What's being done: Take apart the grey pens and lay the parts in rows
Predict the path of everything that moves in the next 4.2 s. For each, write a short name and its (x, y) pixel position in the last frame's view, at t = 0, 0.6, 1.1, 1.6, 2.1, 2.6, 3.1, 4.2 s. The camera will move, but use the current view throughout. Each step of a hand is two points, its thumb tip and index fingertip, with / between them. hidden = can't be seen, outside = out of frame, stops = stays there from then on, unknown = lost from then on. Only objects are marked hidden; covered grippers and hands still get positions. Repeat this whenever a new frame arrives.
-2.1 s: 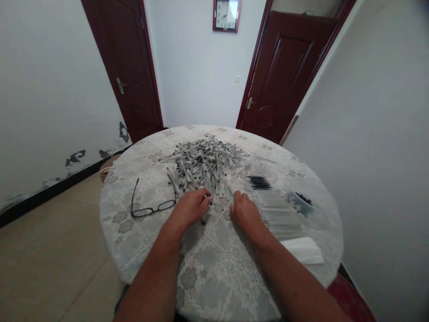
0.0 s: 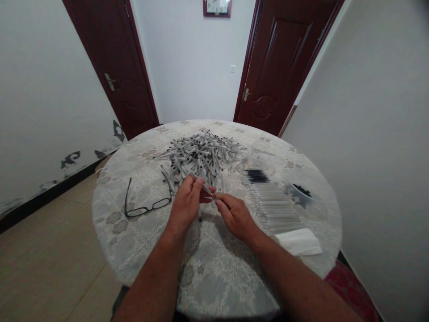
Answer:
grey pen: (202, 186) (200, 182) (216, 176) (206, 180) (206, 180) (210, 184) (220, 194) (207, 181)
clear pen cap: (217, 197) (222, 189) (229, 188) (232, 187) (263, 152) hidden hidden hidden
left hand: (205, 178)/(204, 186) (205, 177)/(204, 185) (224, 174)/(222, 181) (211, 176)/(211, 184) (212, 176)/(212, 186) (216, 179)/(215, 189) (226, 192)/(222, 207) (214, 177)/(213, 181)
right hand: (217, 202)/(210, 203) (228, 194)/(221, 191) (232, 192)/(227, 187) (234, 191)/(230, 189) (269, 161)/(266, 155) (240, 181)/(233, 178) (237, 182)/(231, 178) (231, 183)/(229, 193)

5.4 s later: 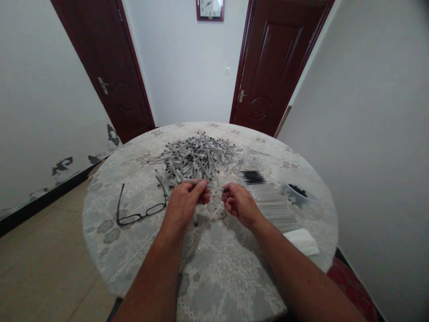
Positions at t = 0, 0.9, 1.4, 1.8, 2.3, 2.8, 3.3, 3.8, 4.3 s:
grey pen: (202, 184) (202, 184) (202, 184) (194, 182) (193, 181) (198, 183) (197, 182) (181, 179) (187, 182)
small black pen tip: (223, 191) (222, 192) (223, 190) (223, 190) (288, 170) hidden hidden hidden hidden
black ink refill: hidden hidden hidden hidden hidden hidden hidden (212, 187) (221, 194)
left hand: (208, 181)/(208, 184) (208, 181)/(206, 183) (206, 180)/(206, 183) (196, 177)/(197, 180) (195, 178)/(193, 183) (201, 178)/(200, 184) (201, 178)/(199, 183) (179, 173)/(180, 177) (185, 177)/(189, 182)
right hand: (228, 184)/(222, 190) (224, 187)/(221, 196) (222, 191)/(223, 192) (223, 194)/(224, 192) (288, 173)/(285, 166) (224, 194)/(222, 185) (222, 195)/(219, 195) (226, 194)/(221, 194) (222, 202)/(220, 195)

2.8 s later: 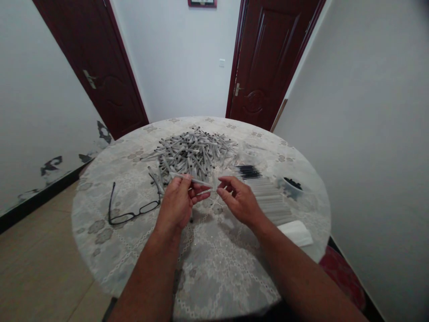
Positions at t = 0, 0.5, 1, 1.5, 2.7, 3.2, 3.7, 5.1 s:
grey pen: (191, 180) (190, 179) (173, 175) (180, 178) (194, 185) (213, 184) (236, 207) hidden
black ink refill: hidden hidden (206, 183) (215, 190) (242, 167) (242, 167) hidden hidden
left hand: (194, 174)/(194, 180) (194, 174)/(192, 179) (171, 170)/(171, 174) (178, 173)/(182, 178) (196, 173)/(200, 177) (217, 195)/(216, 188) (230, 215)/(224, 215) (185, 173)/(183, 173)
right hand: (218, 190)/(216, 181) (216, 190)/(213, 191) (221, 190)/(216, 190) (215, 198)/(214, 191) (246, 172)/(244, 173) (238, 177)/(235, 174) (236, 208)/(232, 205) (237, 209)/(231, 207)

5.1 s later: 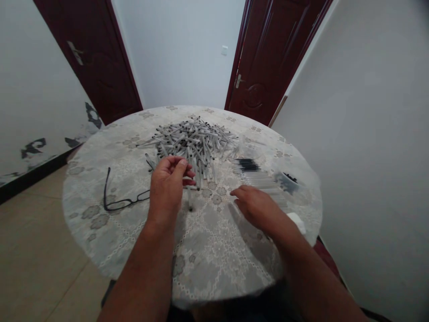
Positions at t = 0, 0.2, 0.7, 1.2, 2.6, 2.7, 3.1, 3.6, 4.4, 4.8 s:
grey pen: (228, 182) (228, 182) (216, 175) (205, 175) (202, 172) (197, 170) (192, 168) (195, 168) (199, 169) (201, 170)
clear pen cap: hidden hidden hidden hidden hidden (208, 181) (208, 185) (235, 173) hidden hidden
left hand: (188, 161)/(185, 161) (182, 159)/(180, 159) (188, 161)/(187, 163) (211, 173)/(210, 172) (206, 165)/(206, 176) (201, 163)/(202, 174) (194, 160)/(195, 169) (201, 162)/(200, 170) (203, 164)/(204, 173) (205, 166)/(206, 172)
right hand: (237, 199)/(231, 198) (222, 191)/(216, 188) (221, 189)/(218, 190) (217, 189)/(214, 189) (213, 186)/(209, 192) (213, 185)/(207, 188) (209, 189)/(204, 189) (235, 173)/(234, 173) (217, 180)/(211, 188) (215, 180)/(213, 191)

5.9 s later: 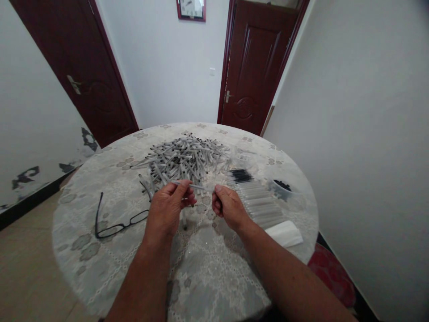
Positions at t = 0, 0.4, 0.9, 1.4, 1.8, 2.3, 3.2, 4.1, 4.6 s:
grey pen: (188, 185) (188, 186) (185, 188) (183, 188) (181, 187) (176, 185) (190, 183) (185, 183) (177, 185)
black ink refill: hidden hidden hidden hidden hidden hidden (209, 183) (245, 169) (233, 171)
left hand: (190, 180)/(191, 185) (184, 180)/(187, 184) (184, 179)/(188, 185) (184, 179)/(187, 185) (184, 180)/(187, 186) (175, 178)/(178, 183) (179, 180)/(183, 184) (179, 179)/(181, 183) (182, 179)/(185, 184)
right hand: (217, 185)/(213, 200) (216, 189)/(210, 193) (216, 187)/(210, 199) (211, 192)/(211, 191) (211, 192)/(212, 190) (214, 193)/(215, 191) (213, 195)/(212, 184) (262, 166)/(258, 165) (236, 178)/(234, 179)

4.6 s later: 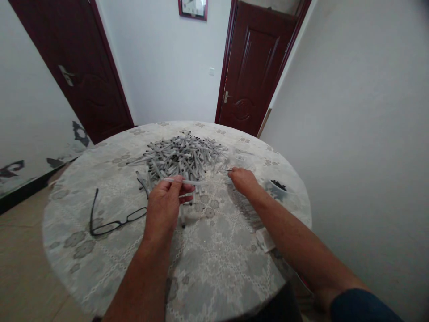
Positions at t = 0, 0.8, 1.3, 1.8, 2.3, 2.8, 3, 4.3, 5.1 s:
grey pen: (181, 182) (218, 199) (266, 217) (265, 217) (263, 221) stops
grey pen: (182, 217) (182, 217) (182, 217) (182, 217) (182, 217) (182, 217) (186, 207) (189, 187) (187, 187)
left hand: (183, 176)/(186, 181) (214, 199)/(212, 201) (215, 202)/(211, 202) (199, 192)/(196, 195) (188, 191)/(188, 194) (164, 176)/(165, 177) (166, 176)/(167, 178) (196, 182)/(196, 187) (192, 181)/(193, 188)
right hand: (234, 178)/(232, 179) (222, 215)/(219, 212) (270, 215)/(265, 215) (273, 214)/(270, 213) (256, 222)/(251, 221) (184, 232)/(182, 226) (186, 226)/(187, 226) (213, 191)/(210, 204) (211, 192)/(208, 191)

